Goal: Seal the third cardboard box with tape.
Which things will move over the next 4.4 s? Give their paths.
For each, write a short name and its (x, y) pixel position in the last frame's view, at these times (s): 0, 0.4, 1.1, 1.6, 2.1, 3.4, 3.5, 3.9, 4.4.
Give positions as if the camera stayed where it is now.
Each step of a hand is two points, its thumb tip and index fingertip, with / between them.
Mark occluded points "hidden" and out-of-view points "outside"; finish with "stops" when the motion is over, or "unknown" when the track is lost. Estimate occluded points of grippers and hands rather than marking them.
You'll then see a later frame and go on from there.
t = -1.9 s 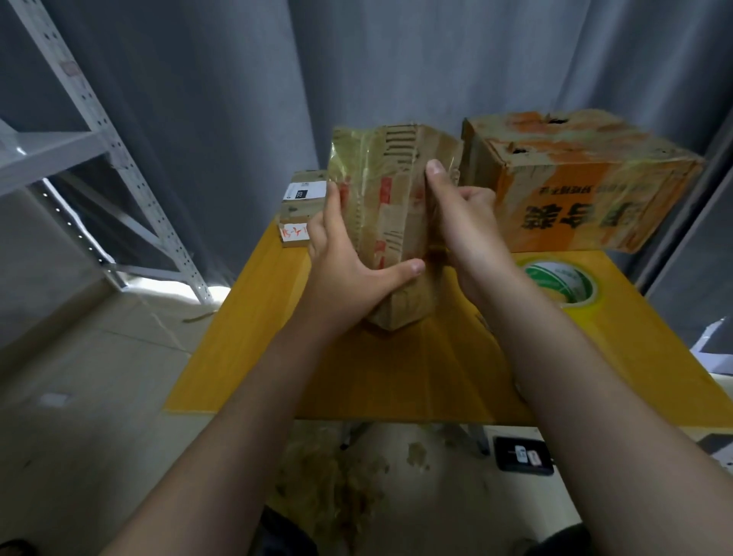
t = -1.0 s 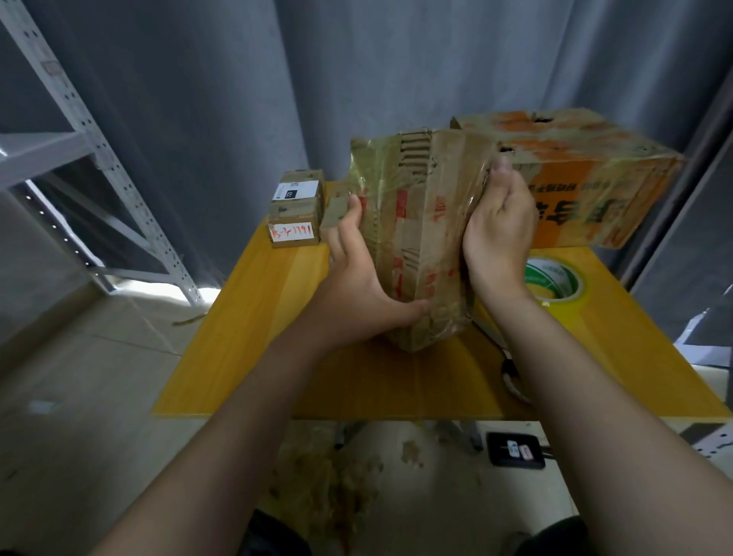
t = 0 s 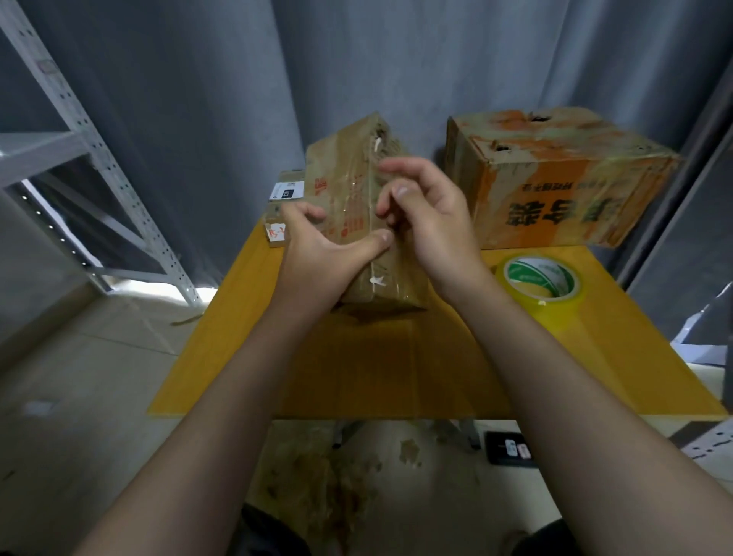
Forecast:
medium brown cardboard box: (361, 212) (402, 219) (398, 221) (362, 244) (374, 274) (377, 279) (385, 275) (393, 272) (396, 275)
yellowish clear tape roll: (539, 287) (539, 287) (539, 287) (539, 287) (539, 287) (539, 287) (539, 287) (547, 287) (554, 287)
left hand: (389, 231)/(323, 214) (425, 274)/(368, 211) (387, 264)/(340, 205) (241, 184)/(238, 188) (306, 254)/(313, 234) (330, 263)/(338, 233) (330, 255)/(337, 233) (316, 254)/(297, 220) (335, 253)/(322, 227)
right hand: (400, 190)/(380, 177) (433, 138)/(468, 142) (475, 161)/(470, 165) (373, 286)/(366, 189) (364, 278)/(332, 242) (367, 230)/(360, 229) (398, 211)/(391, 212) (513, 248)/(508, 246) (497, 280)/(530, 300)

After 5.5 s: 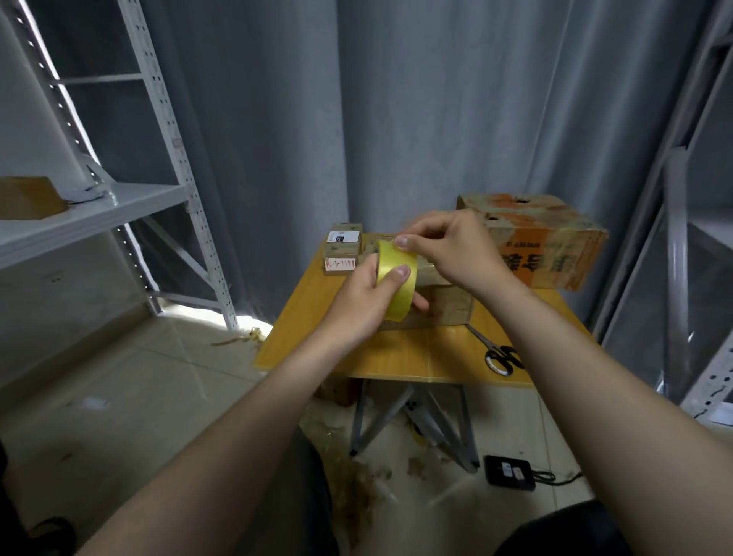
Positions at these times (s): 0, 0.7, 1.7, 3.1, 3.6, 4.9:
medium brown cardboard box: (433, 292) (433, 292) (411, 288) (421, 298) (413, 302) (413, 302)
yellowish clear tape roll: (396, 280) (377, 353) (375, 332) (366, 371) (376, 375) (379, 382)
black-handled scissors: (496, 351) (496, 351) (496, 351) (496, 351) (496, 351) (431, 328)
left hand: (405, 264)/(408, 265) (379, 310)/(384, 320) (384, 297)/(380, 317) (370, 330)/(381, 356) (378, 331)/(382, 341) (381, 339)/(390, 344)
right hand: (398, 241)/(398, 241) (387, 222)/(389, 225) (376, 251)/(394, 230) (347, 280)/(368, 260) (477, 290)/(483, 284) (436, 343)/(446, 346)

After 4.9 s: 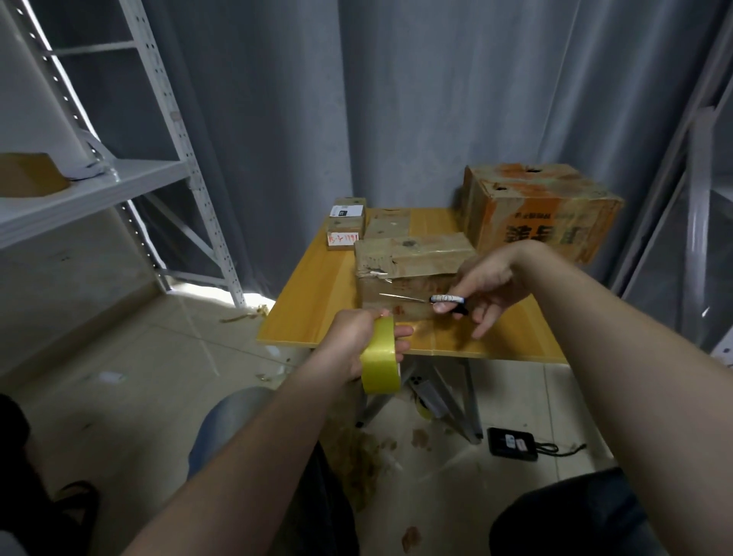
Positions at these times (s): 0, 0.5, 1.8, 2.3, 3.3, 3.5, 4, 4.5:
yellowish clear tape roll: (379, 354) (378, 359) (412, 387) (398, 385) (384, 387) (376, 372) (346, 327) (368, 311)
black-handled scissors: (433, 300) (418, 303) (516, 313) (514, 313) stops
left hand: (382, 312)/(392, 317) (381, 317)/(389, 323) (444, 340)/(442, 362) (430, 337)/(430, 356) (419, 344)/(418, 363) (406, 321)/(409, 347) (356, 289)/(364, 281) (384, 276)/(377, 260)
right hand: (438, 315)/(449, 319) (428, 315)/(429, 315) (506, 308)/(527, 322) (359, 231)/(368, 237) (343, 260)/(351, 242) (378, 252)/(383, 245) (362, 231)/(365, 248) (382, 268)/(387, 270)

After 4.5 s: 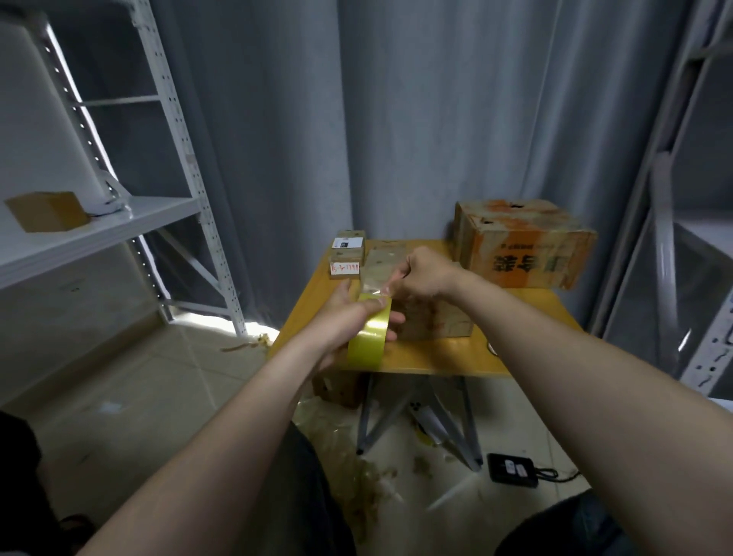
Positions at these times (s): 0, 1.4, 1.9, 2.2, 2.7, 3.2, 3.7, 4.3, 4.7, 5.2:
medium brown cardboard box: (417, 298) (414, 301) (416, 301) (415, 300) (418, 299) (418, 299) (419, 295) (408, 288) (405, 285) (403, 284)
yellowish clear tape roll: (370, 331) (381, 344) (382, 346) (383, 347) (381, 346) (381, 343) (393, 346) (391, 292) (398, 329) (389, 343)
left hand: (384, 299)/(378, 286) (390, 303)/(390, 324) (391, 306)/(393, 323) (392, 308)/(393, 324) (390, 305)/(385, 316) (353, 312)/(343, 305) (379, 327)/(367, 268) (364, 279)/(345, 258) (364, 273)/(343, 264) (355, 274)/(355, 278)
right hand: (382, 293)/(387, 294) (376, 260)/(388, 261) (371, 258)/(376, 251) (360, 264)/(378, 279) (374, 262)/(390, 270) (375, 307)/(382, 322) (391, 311)/(386, 332) (394, 263)/(384, 280) (400, 282)/(388, 312) (387, 301)/(376, 333)

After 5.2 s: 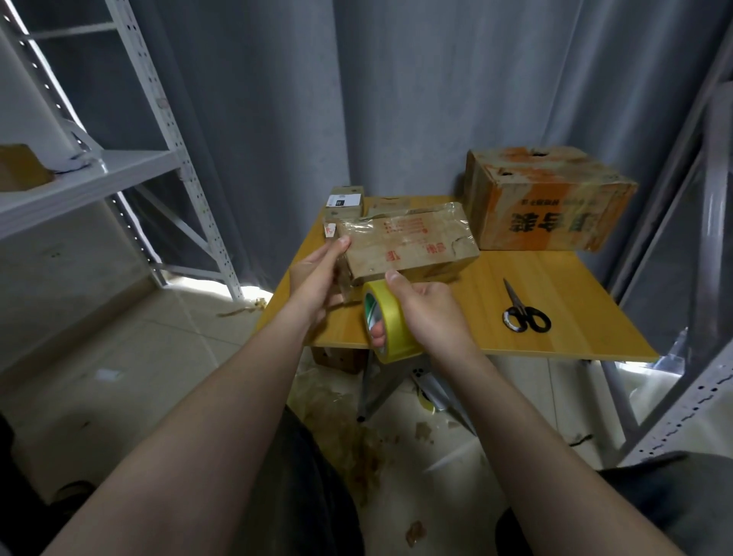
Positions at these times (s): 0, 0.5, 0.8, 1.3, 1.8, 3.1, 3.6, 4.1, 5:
yellowish clear tape roll: (391, 321) (386, 320) (379, 309) (373, 302) (388, 310) (388, 331) (379, 311) (375, 308) (379, 270)
left hand: (350, 239)/(351, 243) (345, 241)/(349, 261) (343, 234)/(330, 233) (359, 267)/(334, 233) (369, 253)/(349, 232) (346, 223)/(337, 264) (340, 228)/(329, 248) (364, 268)/(346, 232) (357, 222)/(357, 247)
right hand: (389, 271)/(375, 310) (375, 275)/(372, 307) (368, 266)/(366, 293) (371, 265)/(361, 291) (385, 282)/(372, 307) (379, 284)/(378, 316) (371, 298)/(369, 305) (369, 287)/(359, 306) (375, 237)/(363, 257)

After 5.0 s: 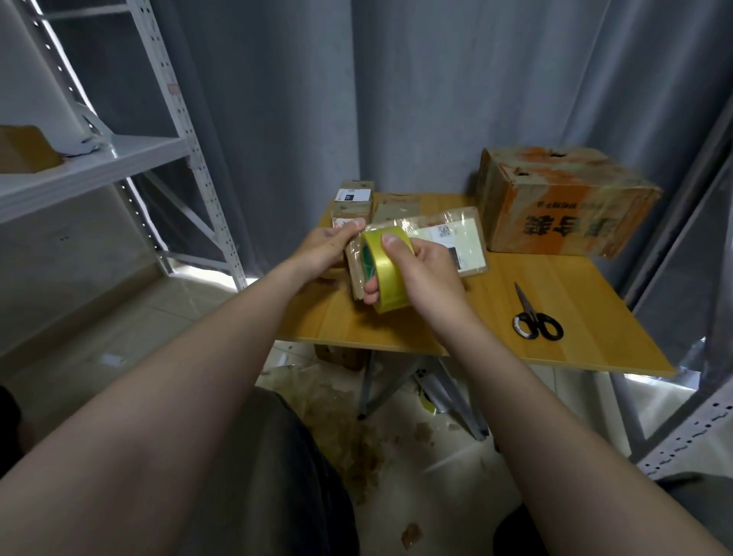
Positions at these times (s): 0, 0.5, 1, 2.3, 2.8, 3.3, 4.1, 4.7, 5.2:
medium brown cardboard box: (417, 250) (415, 241) (408, 245) (401, 251) (400, 241) (407, 246) (428, 261) (433, 269) (432, 270)
yellowish clear tape roll: (388, 269) (392, 291) (396, 321) (389, 303) (396, 315) (401, 315) (393, 321) (368, 348) (368, 357)
left hand: (366, 218)/(366, 243) (369, 219)/(370, 234) (356, 214)/(358, 237) (369, 254)/(354, 230) (353, 210)/(349, 230) (355, 216)/(342, 247) (384, 245)/(365, 225) (385, 240)/(378, 217) (342, 235)/(327, 240)
right hand: (385, 235)/(372, 255) (385, 249)/(375, 276) (397, 273)/(385, 307) (392, 286)/(379, 298) (404, 267)/(393, 301) (402, 263)/(397, 299) (388, 281)/(381, 303) (381, 300)/(363, 327) (373, 311)/(358, 326)

